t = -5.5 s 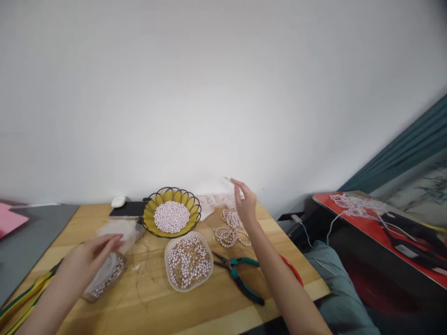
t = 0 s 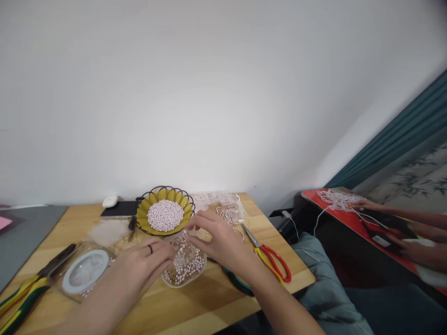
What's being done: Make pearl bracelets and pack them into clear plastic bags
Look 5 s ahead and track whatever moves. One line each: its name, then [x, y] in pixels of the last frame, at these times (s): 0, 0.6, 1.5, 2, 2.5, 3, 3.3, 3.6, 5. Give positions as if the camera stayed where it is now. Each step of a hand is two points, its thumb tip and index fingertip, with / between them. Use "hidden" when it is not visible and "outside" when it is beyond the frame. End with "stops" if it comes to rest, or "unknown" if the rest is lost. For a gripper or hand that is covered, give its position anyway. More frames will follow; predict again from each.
small clear plastic bag: [179, 257] [179, 264] [180, 265] [177, 259] [181, 261] [177, 264] [174, 268] [174, 271] [180, 272]
pink pearl bracelet: [182, 241] [182, 254] [182, 265] [177, 257] [181, 261] [178, 263] [176, 267] [177, 272] [184, 272]
left hand: [170, 259]/[177, 263] [169, 269]/[176, 276] [168, 265]/[176, 271] [163, 256]/[170, 248] [178, 248]/[179, 248] [172, 247]/[171, 248] [166, 253]/[166, 254] [154, 257]/[169, 249] [171, 258]/[169, 273]
right hand: [188, 237]/[185, 233] [189, 245]/[186, 246] [183, 273]/[178, 264] [181, 249]/[182, 244] [182, 247]/[180, 251] [181, 245]/[183, 252] [182, 246]/[181, 253] [188, 247]/[180, 243] [184, 255]/[184, 255]

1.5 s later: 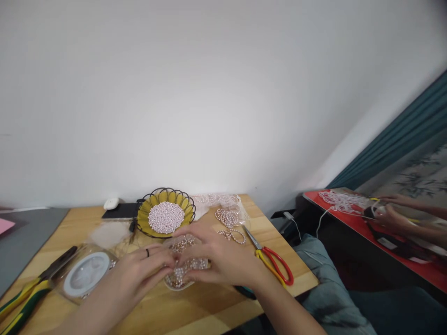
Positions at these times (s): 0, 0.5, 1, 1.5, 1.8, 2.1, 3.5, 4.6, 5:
small clear plastic bag: [180, 268] [177, 262] [181, 264] [178, 266] [174, 270] [174, 274] [181, 275] [209, 201] hidden
pink pearl bracelet: [182, 268] [177, 260] [181, 264] [178, 266] [176, 270] [177, 275] [184, 275] hidden hidden
left hand: [168, 267]/[176, 274] [164, 258]/[170, 251] [179, 251]/[179, 250] [172, 250]/[172, 251] [166, 255]/[166, 256] [154, 260]/[169, 252] [171, 261]/[169, 276] [124, 236]/[120, 236] [99, 224]/[113, 220]
right hand: [182, 275]/[178, 267] [181, 251]/[182, 246] [182, 250]/[180, 253] [181, 248]/[183, 255] [182, 248]/[181, 256] [188, 249]/[180, 246] [184, 257]/[184, 258] [218, 211]/[212, 197] [183, 234]/[176, 220]

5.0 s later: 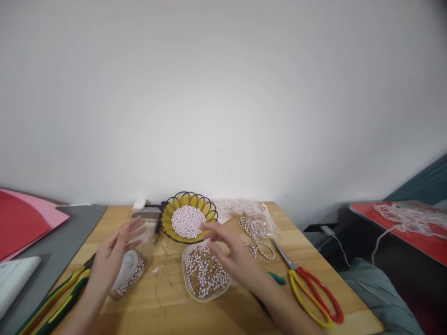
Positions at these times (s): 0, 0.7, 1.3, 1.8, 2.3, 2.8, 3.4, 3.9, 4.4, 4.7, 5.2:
small clear plastic bag: [143, 229] [142, 245] [140, 262] [153, 278] [151, 281] [156, 280] [139, 258] [154, 266] [173, 262] [177, 261] [192, 255]
small clear plastic bag: hidden hidden hidden hidden hidden [72, 259] [140, 230] stops
left hand: [131, 223]/[142, 219] [148, 248]/[150, 249] [131, 258]/[139, 261] [143, 259]/[146, 256] [140, 255]/[138, 273] [57, 255]/[62, 258] [142, 248]/[141, 245] [148, 255]/[147, 252] [170, 258]/[168, 253] [175, 257]/[171, 263] [188, 254]/[190, 246]
right hand: [208, 241]/[200, 226] [166, 238]/[168, 240] [148, 269]/[153, 282] [168, 269]/[171, 287] [158, 259]/[159, 268] [166, 248]/[167, 253] [142, 242]/[145, 244] [175, 243]/[180, 245] [180, 251]/[182, 241] [180, 257]/[182, 245] [195, 245]/[195, 246]

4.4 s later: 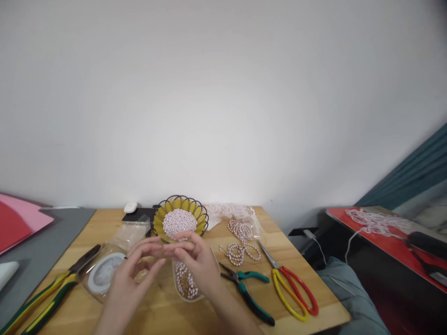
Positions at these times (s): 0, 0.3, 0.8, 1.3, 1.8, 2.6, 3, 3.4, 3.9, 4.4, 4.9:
small clear plastic bag: [165, 261] [169, 260] [183, 255] [187, 255] [193, 255] [189, 255] [195, 256] [200, 258] [201, 261] [200, 263] [199, 265]
pink pearl bracelet: hidden hidden hidden hidden hidden [236, 236] [245, 227] [233, 222] [212, 247] [205, 252] [202, 258]
left hand: [162, 257]/[160, 254] [166, 257]/[162, 263] [179, 254]/[181, 247] [184, 247]/[178, 250] [193, 254]/[192, 258] [185, 249]/[184, 254] [190, 247]/[190, 253] [198, 249]/[199, 255] [198, 251]/[200, 254] [195, 260]/[198, 267] [190, 257]/[195, 265]
right hand: [172, 249]/[175, 241] [172, 255]/[174, 245] [187, 245]/[187, 245] [191, 243]/[192, 244] [197, 239]/[196, 241] [232, 251]/[232, 253] [247, 222]/[249, 229] [234, 212]/[240, 224] [215, 242]/[228, 256] [205, 239]/[217, 247] [208, 248]/[205, 256]

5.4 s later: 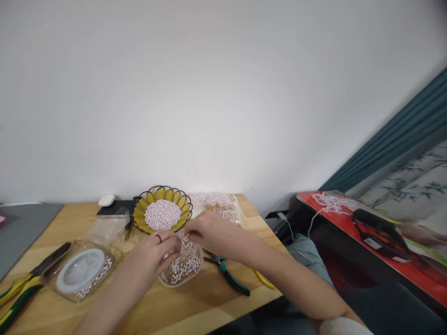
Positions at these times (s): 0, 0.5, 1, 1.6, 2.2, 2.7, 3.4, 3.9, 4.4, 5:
small clear plastic bag: [182, 253] [181, 251] [181, 251] [173, 260] [169, 278] [180, 296] [175, 289] [218, 187] [208, 200] hidden
pink pearl bracelet: [184, 247] [182, 248] [181, 250] [172, 260] [169, 278] [180, 297] [175, 290] hidden hidden hidden
stack of clear plastic bags: [106, 230] [106, 230] [106, 230] [106, 230] [106, 230] [106, 230] [106, 230] [112, 226] [116, 223] [118, 222]
left hand: [175, 249]/[178, 254] [176, 253]/[178, 261] [171, 249]/[174, 255] [161, 247]/[159, 233] [159, 260]/[159, 266] [131, 275]/[136, 291] [170, 282]/[178, 290] [111, 224]/[115, 222] [125, 225]/[124, 218] [119, 218]/[115, 222]
right hand: [191, 233]/[188, 244] [183, 233]/[181, 237] [191, 225]/[190, 219] [180, 242]/[185, 244] [182, 252]/[179, 253] [193, 261]/[191, 270] [179, 274]/[176, 276] [228, 185]/[224, 181] [209, 205]/[203, 195] [202, 217]/[193, 206]

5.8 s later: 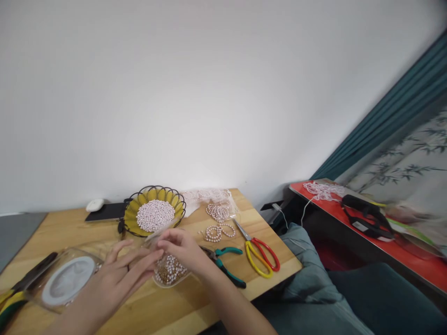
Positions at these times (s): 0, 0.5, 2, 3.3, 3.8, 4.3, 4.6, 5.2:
stack of clear plastic bags: [154, 239] [149, 215] [100, 229] stops
small clear plastic bag: [150, 256] [129, 271] [163, 263] hidden hidden [167, 256] [166, 256] [157, 260]
pink pearl bracelet: [214, 234] [214, 234] [216, 232] [172, 236] [167, 240] [166, 247] [166, 254] [155, 259]
left hand: [148, 269]/[166, 253] [109, 282]/[146, 271] [153, 253]/[162, 262] unknown
right hand: [153, 244]/[158, 245] [154, 206]/[156, 218] [217, 226]/[217, 225] [179, 222]/[171, 225] [173, 227]/[164, 232] [168, 229]/[159, 236] [165, 237]/[164, 236] [168, 229]/[169, 238]

